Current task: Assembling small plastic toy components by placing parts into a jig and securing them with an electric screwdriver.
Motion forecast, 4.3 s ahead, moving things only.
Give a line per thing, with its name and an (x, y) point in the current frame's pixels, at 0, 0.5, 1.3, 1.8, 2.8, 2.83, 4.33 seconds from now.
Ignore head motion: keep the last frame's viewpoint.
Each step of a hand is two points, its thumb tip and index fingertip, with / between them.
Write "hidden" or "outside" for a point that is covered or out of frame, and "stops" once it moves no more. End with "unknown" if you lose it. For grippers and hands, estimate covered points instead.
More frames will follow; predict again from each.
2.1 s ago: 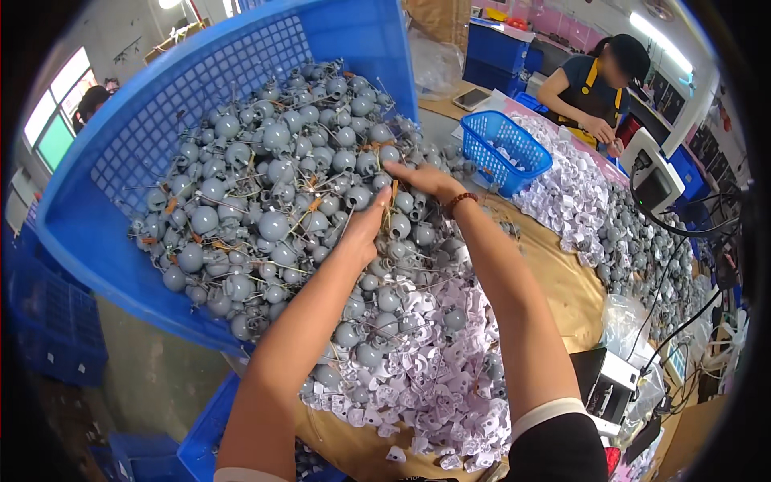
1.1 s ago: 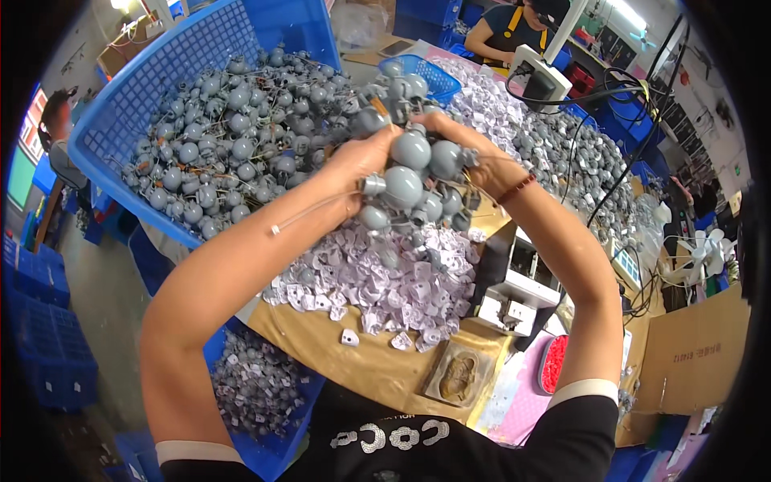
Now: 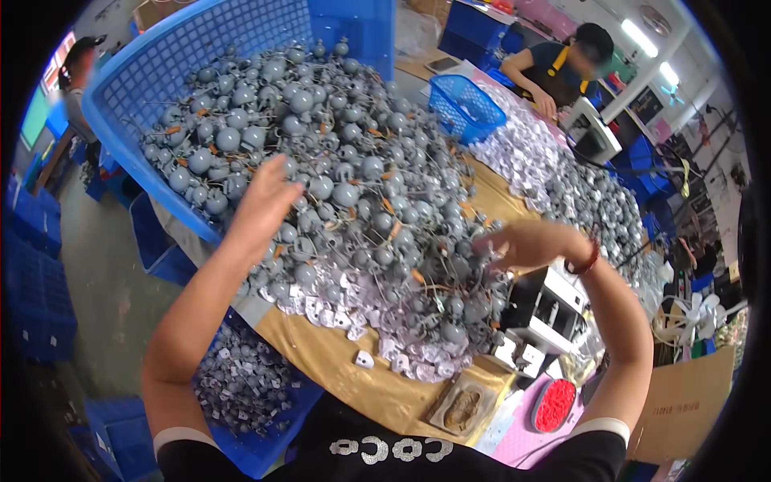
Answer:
bunch of grey stringed toy parts: (355, 163) (352, 146) (377, 162) (451, 164) (453, 233) stops
white plastic toy shell: hidden hidden hidden hidden (370, 368) (370, 368) (466, 401)
left hand: (308, 185)/(296, 161) (335, 147)/(298, 145) (365, 131)/(359, 137) (457, 146)/(451, 133) (415, 194)/(424, 164) (422, 193)/(432, 164) (456, 411)/(466, 406)
right hand: (484, 266)/(472, 240) (378, 120)/(389, 127) (384, 119)/(377, 130) (493, 172)/(477, 157) (447, 346)/(466, 307) (451, 353)/(469, 316) (534, 409)/(538, 405)

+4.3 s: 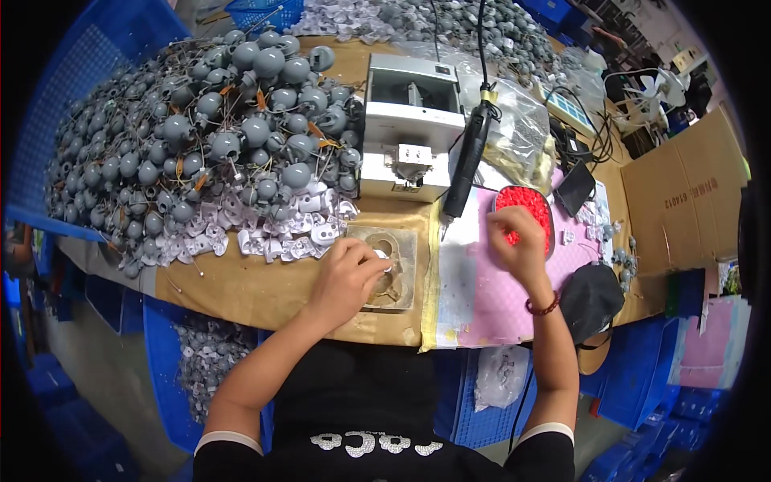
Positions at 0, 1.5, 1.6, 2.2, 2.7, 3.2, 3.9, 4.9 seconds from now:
grey ball toy part with strings: hidden (325, 384) (354, 365) (365, 311) (357, 292) (424, 271) (438, 237) (389, 247)
small red plastic insert: (494, 218) (376, 263) (376, 263) (376, 263) hidden hidden hidden hidden
left hand: (378, 277)/(384, 265) (382, 356)/(362, 349) (392, 328)/(383, 330) (373, 318)/(370, 296) (362, 309)/(364, 293) (371, 288)/(378, 263) (369, 287)/(380, 263) (377, 270)/(377, 252)
right hand: (490, 233)/(489, 224) (404, 293)/(398, 263) (402, 329)/(390, 296) (396, 272)/(380, 260) (401, 287)/(385, 268) (440, 268)/(430, 248) (433, 249)/(426, 245) (391, 258)/(387, 229)

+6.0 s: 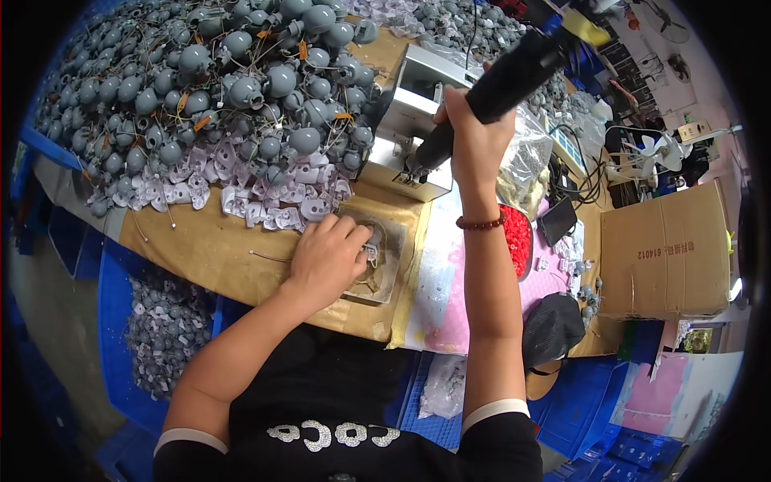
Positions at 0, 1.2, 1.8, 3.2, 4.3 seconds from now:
black electric screwdriver: (494, 96) (458, 205) (455, 210) (457, 191) (457, 191)
left hand: (360, 257)/(364, 237) (360, 256)/(361, 236) (362, 256)/(362, 235) (195, 301)/(209, 278) (361, 277)/(366, 264)
right hand: (446, 93)/(476, 72) (376, 223)/(406, 179) (374, 227)/(399, 190) (501, 237)/(500, 231) (436, 261)/(435, 256)

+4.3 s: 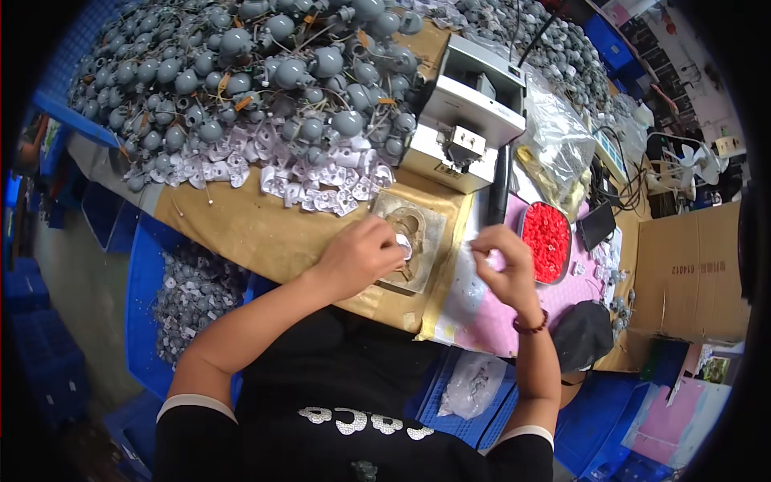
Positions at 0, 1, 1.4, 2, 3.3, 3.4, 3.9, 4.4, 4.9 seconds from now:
small red plastic insert: (470, 246) (400, 239) (400, 239) (400, 239) (400, 239) (400, 239) hidden hidden hidden
grey ball toy part with strings: hidden (358, 41) (368, 58) (413, 101) (372, 278) (372, 278) (421, 267) (463, 256) (418, 231)
left hand: (398, 265)/(405, 251) (353, 71)/(363, 68) (355, 108)/(359, 100) (350, 208)/(351, 142) (378, 292)/(384, 266) (378, 292)/(384, 266) (382, 261)/(402, 235) (383, 260)/(402, 239) (381, 257)/(394, 242)
right hand: (475, 254)/(475, 249) (411, 249)/(415, 226) (439, 177)/(439, 163) (418, 20)/(407, 15) (412, 256)/(407, 243) (411, 257)/(406, 241) (423, 269)/(413, 245) (447, 252)/(455, 241) (417, 242)/(419, 205)

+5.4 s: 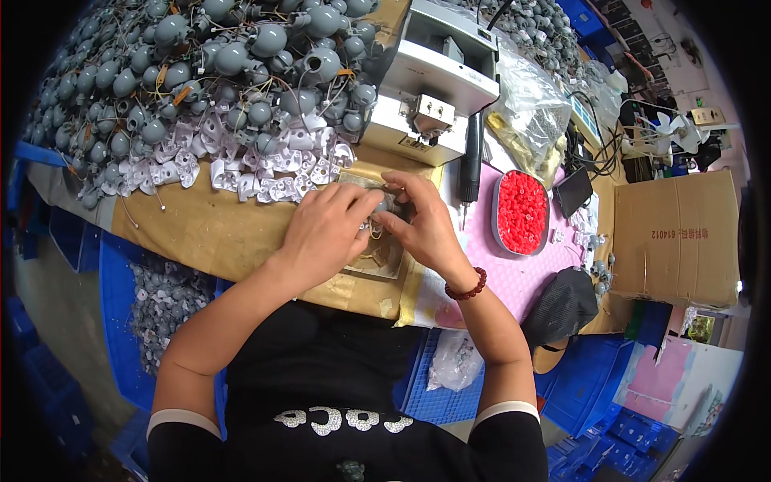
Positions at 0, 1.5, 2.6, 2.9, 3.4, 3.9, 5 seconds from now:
black electric screwdriver: (471, 158) (488, 140) (484, 170) (506, 147) (467, 155) stops
left hand: (362, 231)/(369, 211) (365, 227)/(371, 206) (364, 225)/(372, 206) (367, 225)/(375, 195) (365, 229)/(372, 206) (217, 314)/(229, 296) (350, 257)/(355, 235)
right hand: (382, 214)/(389, 179) (411, 156)/(461, 92) (389, 194)/(431, 133) (488, 146)/(497, 133) (395, 195)/(396, 190) (506, 205)/(507, 197) (508, 205)/(514, 200)

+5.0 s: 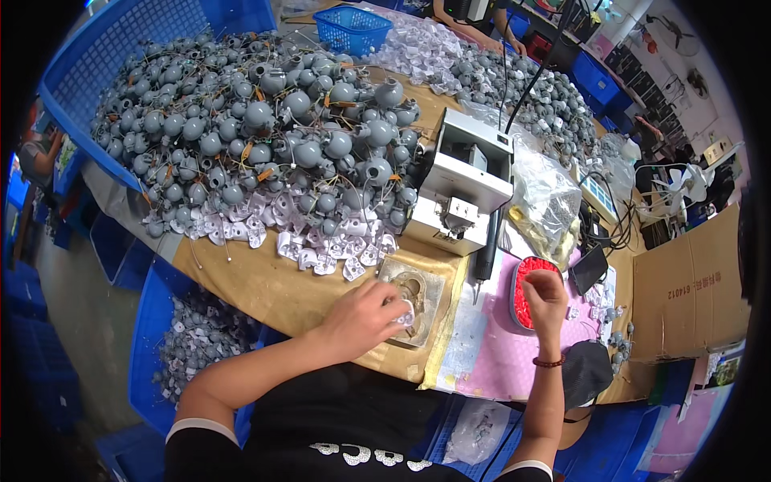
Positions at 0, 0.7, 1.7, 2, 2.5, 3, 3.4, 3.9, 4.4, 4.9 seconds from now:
white plastic toy shell: (405, 315) (396, 295) (403, 296) (403, 296) (403, 296) (403, 296) (406, 296) (405, 296) (403, 296) (410, 301)
small red plastic insert: (525, 281) hidden (402, 298) (402, 298) (402, 298) (402, 298) hidden hidden hidden hidden
grey ball toy part with strings: (388, 94) hidden (368, 7) (453, 289) (361, 342) (373, 333) (414, 315) (461, 292) (414, 286) (411, 290)
left hand: (386, 326)/(392, 308) (397, 124)/(413, 113) (382, 39)/outside (419, 333)/(476, 243) (364, 354)/(367, 335) (376, 343)/(379, 324) (387, 321)/(404, 298) (388, 316)/(404, 300) (387, 314)/(397, 302) (399, 303)/(407, 285)
right hand: (522, 286)/(527, 282) (403, 311)/(404, 302) (437, 298)/(440, 283) (448, 306)/(495, 252) (419, 314)/(412, 306) (415, 322)/(407, 302) (439, 322)/(433, 307) (451, 300)/(455, 281) (412, 293)/(421, 287) (449, 272)/(460, 256)

